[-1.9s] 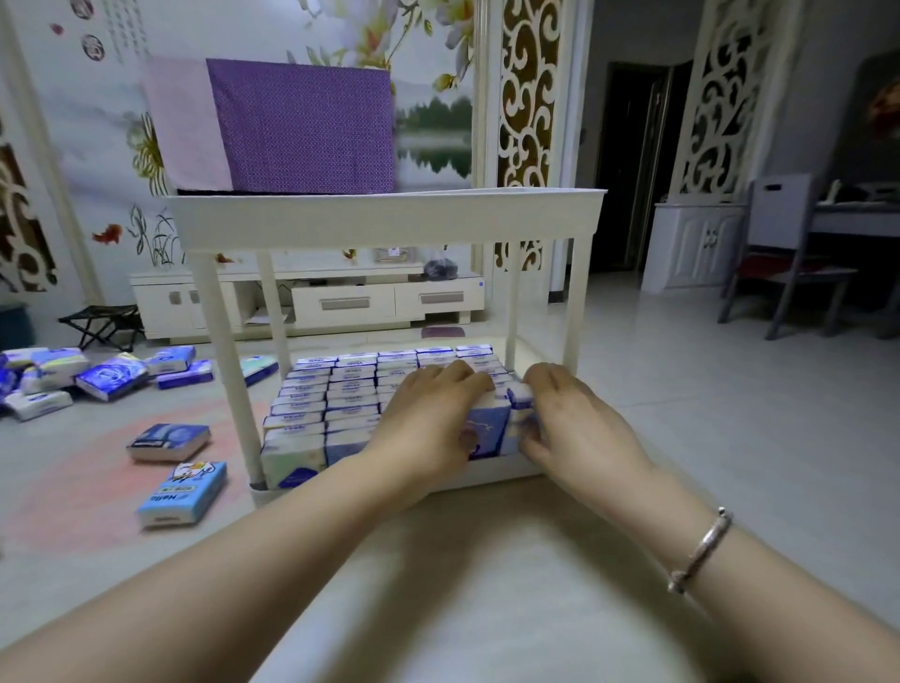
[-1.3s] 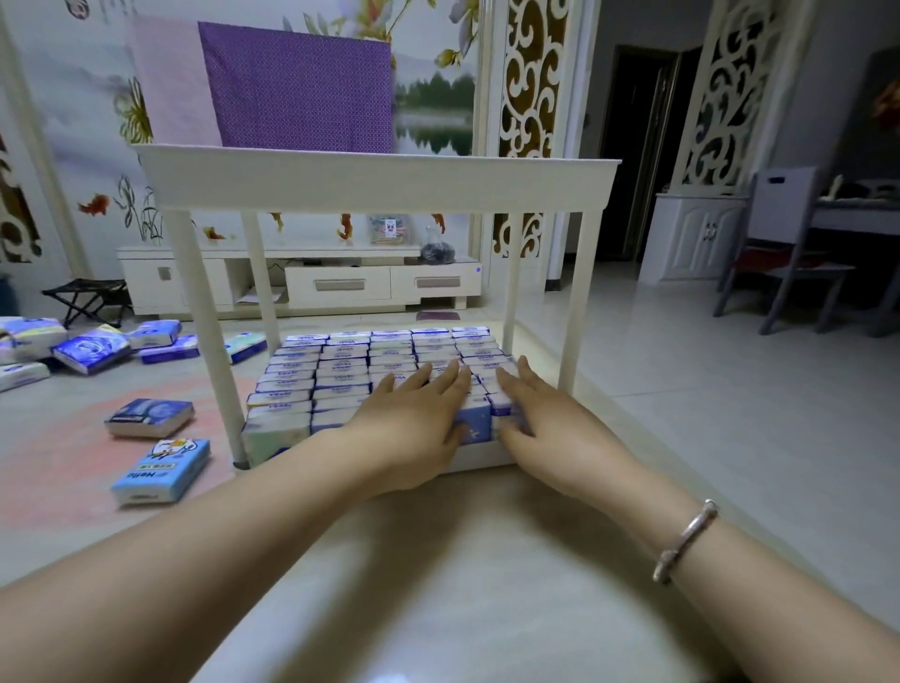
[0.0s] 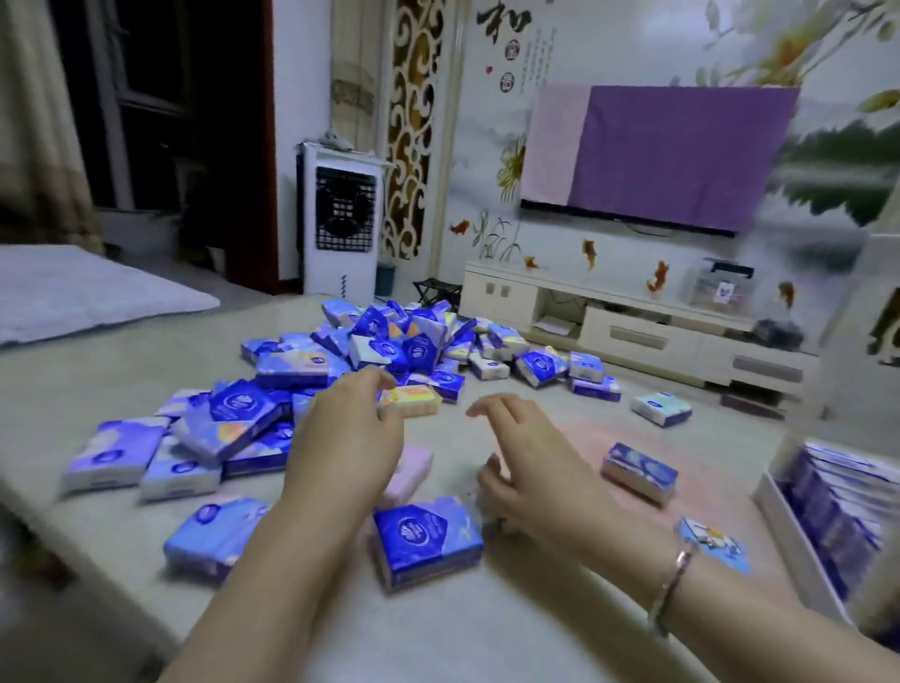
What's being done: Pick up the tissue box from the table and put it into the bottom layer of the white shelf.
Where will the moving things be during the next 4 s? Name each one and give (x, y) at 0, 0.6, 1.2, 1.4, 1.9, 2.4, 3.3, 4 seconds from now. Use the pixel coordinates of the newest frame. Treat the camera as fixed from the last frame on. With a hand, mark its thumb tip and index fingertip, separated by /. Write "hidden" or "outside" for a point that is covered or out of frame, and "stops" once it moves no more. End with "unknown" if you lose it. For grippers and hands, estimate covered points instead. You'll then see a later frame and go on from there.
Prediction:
white and blue tissue packs: hidden hidden (403, 369) (433, 366) (832, 473) outside outside hidden
blue and pink tissue pack: hidden (304, 360) (325, 359) (339, 337) (732, 465) outside outside outside
dark and light blue tissue pack: hidden hidden hidden hidden (731, 403) outside outside outside
left hand: (386, 397)/(392, 373) (318, 405)/(324, 356) (349, 384)/(330, 379) (347, 346)/(341, 370) (700, 405)/(731, 458) outside outside outside
right hand: (487, 456)/(463, 408) (375, 407)/(348, 383) (410, 375)/(406, 366) (437, 371)/(436, 367) (837, 486)/(838, 475) outside outside outside

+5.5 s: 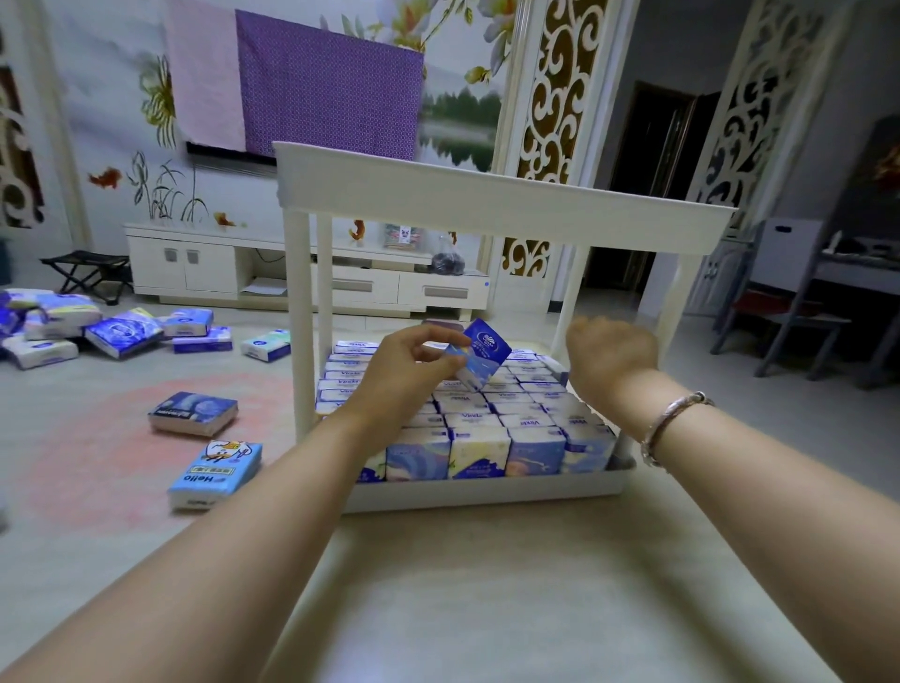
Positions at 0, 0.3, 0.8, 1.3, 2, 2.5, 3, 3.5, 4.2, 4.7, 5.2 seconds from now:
dark and light blue tissue pack: (481, 352) (485, 352) (519, 354) (567, 378) hidden hidden hidden hidden hidden hidden hidden
light blue cartoon tissue pack: (217, 473) (217, 473) (217, 473) (217, 473) (217, 473) (217, 473) (217, 473) (193, 461) (132, 411) (297, 382) hidden
white patterned tissue pack: outside outside outside outside outside outside outside (9, 499) (116, 383) (266, 358) (296, 373)
left hand: (467, 353)/(472, 337) (464, 357)/(472, 339) (494, 361)/(474, 333) (550, 395)/(541, 371) (395, 361)/(350, 342) (393, 379)/(378, 373) (102, 486)/(155, 472) outside (127, 402)/(161, 405) (304, 376)/(289, 373) (325, 396)/(323, 370)
right hand: (577, 359)/(582, 336) (566, 381)/(563, 392) (514, 338)/(519, 330) (587, 368)/(579, 329) (494, 388)/(502, 364) (489, 412)/(486, 377) (218, 444)/(248, 454) (163, 486)/(195, 432) (100, 463)/(99, 376) (376, 359)/(347, 382) (352, 363)/(348, 352)

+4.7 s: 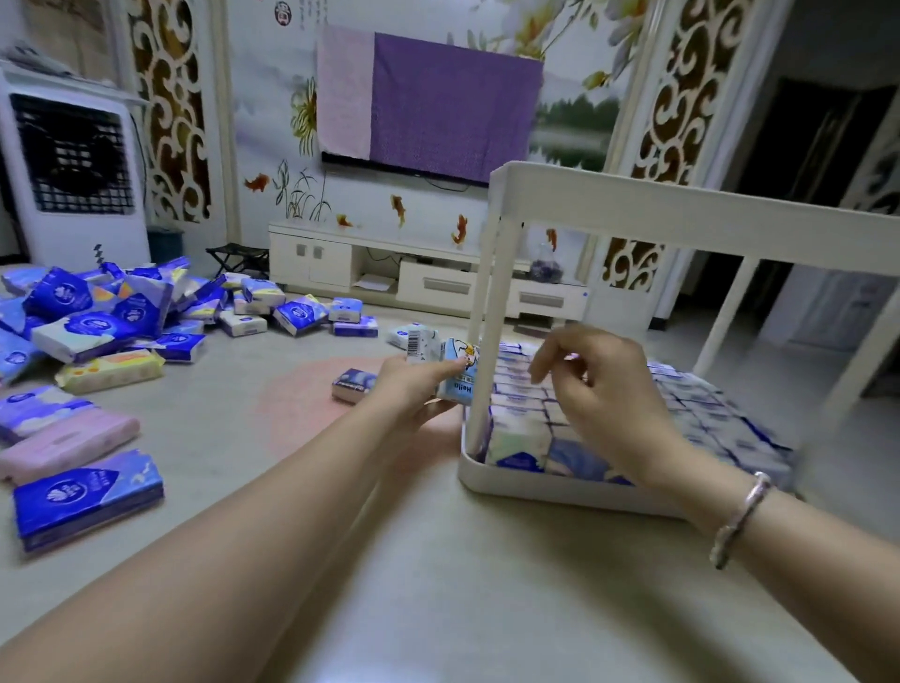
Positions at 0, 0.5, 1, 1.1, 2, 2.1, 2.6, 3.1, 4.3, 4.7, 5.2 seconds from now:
white patterned tissue pack: (423, 346) (446, 363) (455, 368) (448, 353) hidden hidden hidden hidden hidden hidden hidden
navy patterned tissue pack: (354, 384) (354, 384) (354, 384) (354, 384) (354, 384) (354, 384) (374, 386) (411, 376) (472, 381) (485, 403) (490, 403)
left hand: (468, 366)/(447, 362) (477, 387)/(477, 363) (494, 375)/(466, 352) (476, 340)/(448, 326) (495, 397)/(507, 365) (493, 398)/(504, 372) (391, 393)/(385, 349) (420, 380)/(425, 358) (470, 408)/(486, 370) (480, 375)/(500, 372) (503, 359)/(470, 365)
right hand: (558, 357)/(532, 375) (505, 360)/(496, 348) (505, 358)/(496, 341) (506, 359)/(496, 342) (506, 358)/(496, 344) (506, 358)/(496, 343) (516, 360)/(498, 352) (476, 386)/(486, 344) (479, 391)/(490, 363) (489, 382)/(494, 384) (519, 358)/(499, 351)

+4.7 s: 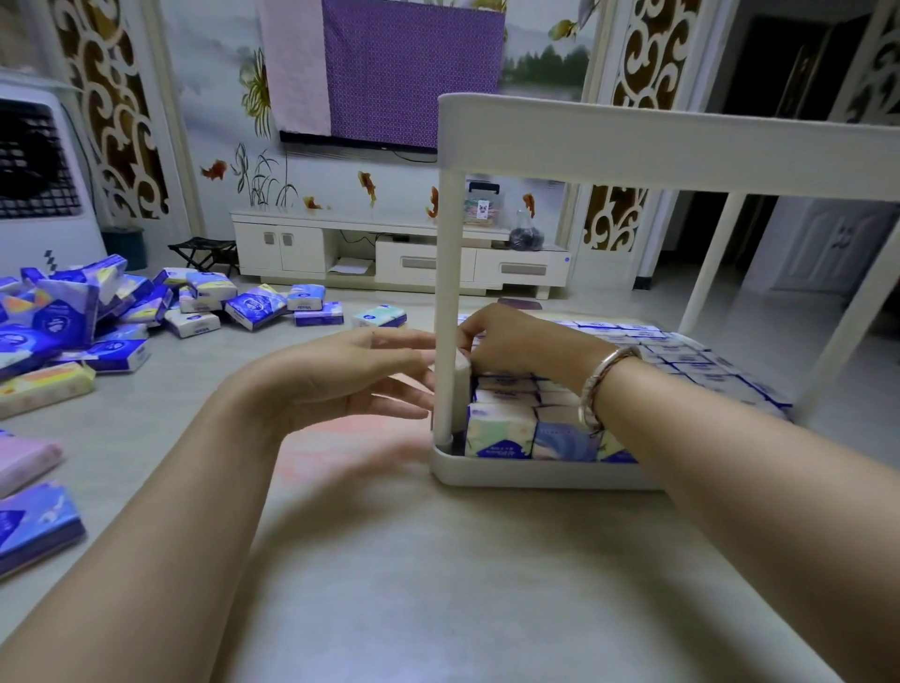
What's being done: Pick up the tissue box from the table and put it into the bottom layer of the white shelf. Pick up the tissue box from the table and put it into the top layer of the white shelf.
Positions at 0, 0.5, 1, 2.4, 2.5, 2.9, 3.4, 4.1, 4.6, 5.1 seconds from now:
royal blue tissue pack: (37, 527) (37, 527) (37, 527) (37, 527) (37, 527) (37, 527) (37, 527) (11, 482) outside outside
left hand: (440, 359)/(464, 352) (467, 337)/(434, 347) (469, 381)/(448, 355) (557, 364)/(543, 343) (562, 359)/(553, 338) (302, 422)/(370, 419) outside outside outside outside
right hand: (457, 363)/(461, 365) (487, 334)/(466, 328) (448, 389)/(439, 347) (665, 341)/(664, 360) (657, 341)/(659, 356) (542, 377)/(522, 371) (88, 471)/(77, 454) outside outside outside

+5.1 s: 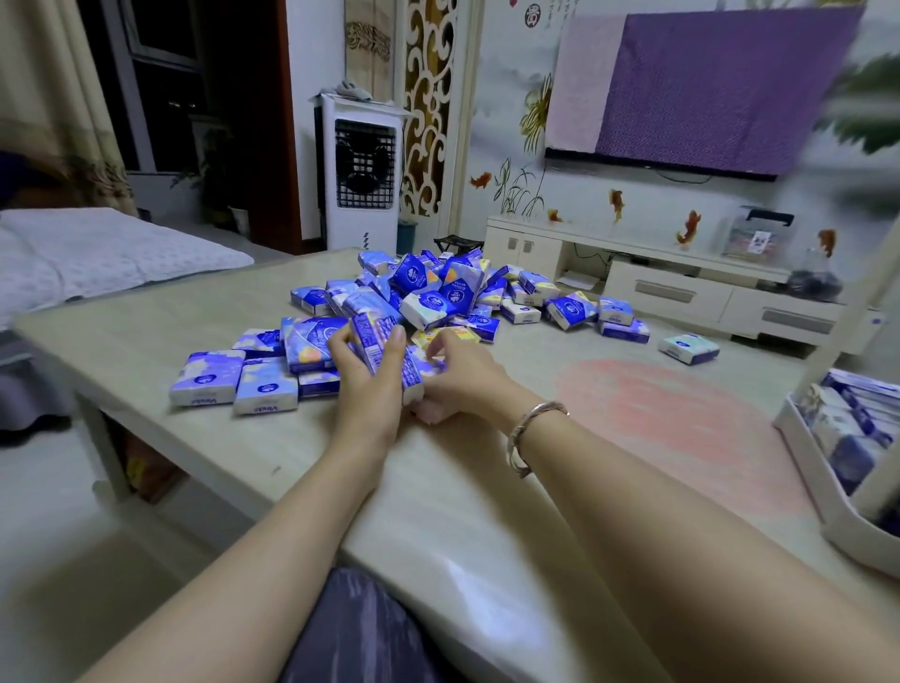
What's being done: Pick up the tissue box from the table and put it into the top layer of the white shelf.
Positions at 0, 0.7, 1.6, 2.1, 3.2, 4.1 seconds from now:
royal blue tissue pack: (394, 352) (650, 176) outside outside hidden hidden
light blue and yellow tissue pack: (374, 352) (640, 180) outside outside outside outside
purple floral tissue pack: (423, 366) (725, 91) outside outside hidden hidden
left hand: (396, 325)/(368, 323) (671, 100)/(724, 124) outside outside outside (335, 361)/(304, 332)
right hand: (412, 384)/(427, 358) (754, 65)/(721, 84) outside outside outside (432, 338)/(418, 329)

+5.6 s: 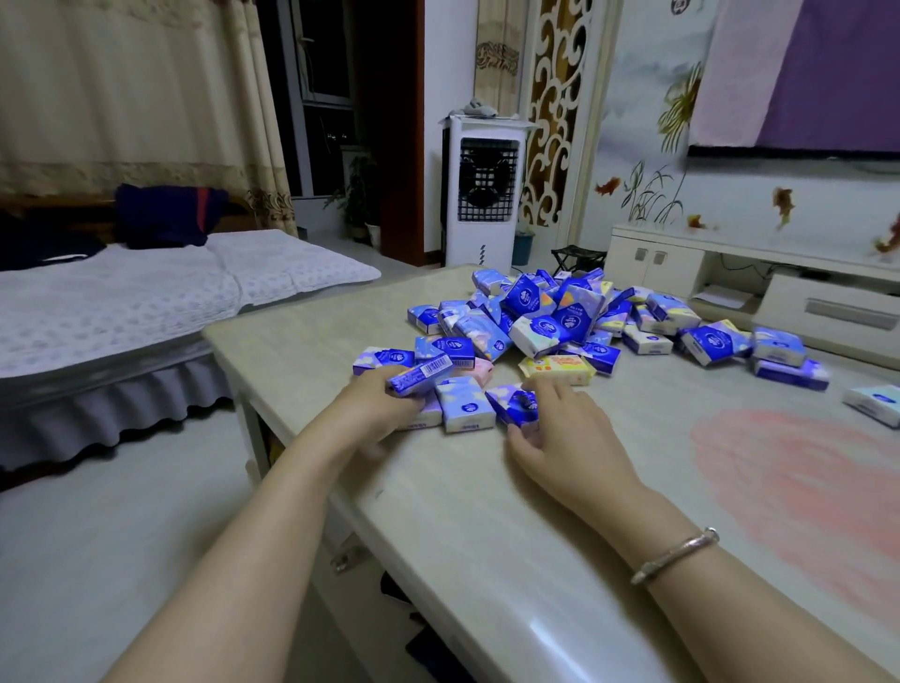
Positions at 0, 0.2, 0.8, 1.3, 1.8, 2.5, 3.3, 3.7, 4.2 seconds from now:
blue and orange tissue pack: (419, 375) (446, 389) (434, 333) (556, 307) (738, 285) hidden outside outside hidden
dark blue tissue pack: (513, 406) (528, 378) (544, 343) (591, 338) (790, 319) hidden outside outside hidden
lavender tissue pack: (423, 411) (451, 399) (542, 357) (580, 347) (805, 319) hidden hidden hidden hidden
left hand: (428, 402)/(424, 402) (453, 425)/(438, 363) (463, 343)/(445, 352) (538, 286)/(579, 296) (727, 270)/(746, 273) unknown
right hand: (509, 417)/(521, 388) (527, 383)/(540, 361) (562, 350)/(547, 338) (583, 302)/(574, 329) (785, 256)/(751, 277) unknown

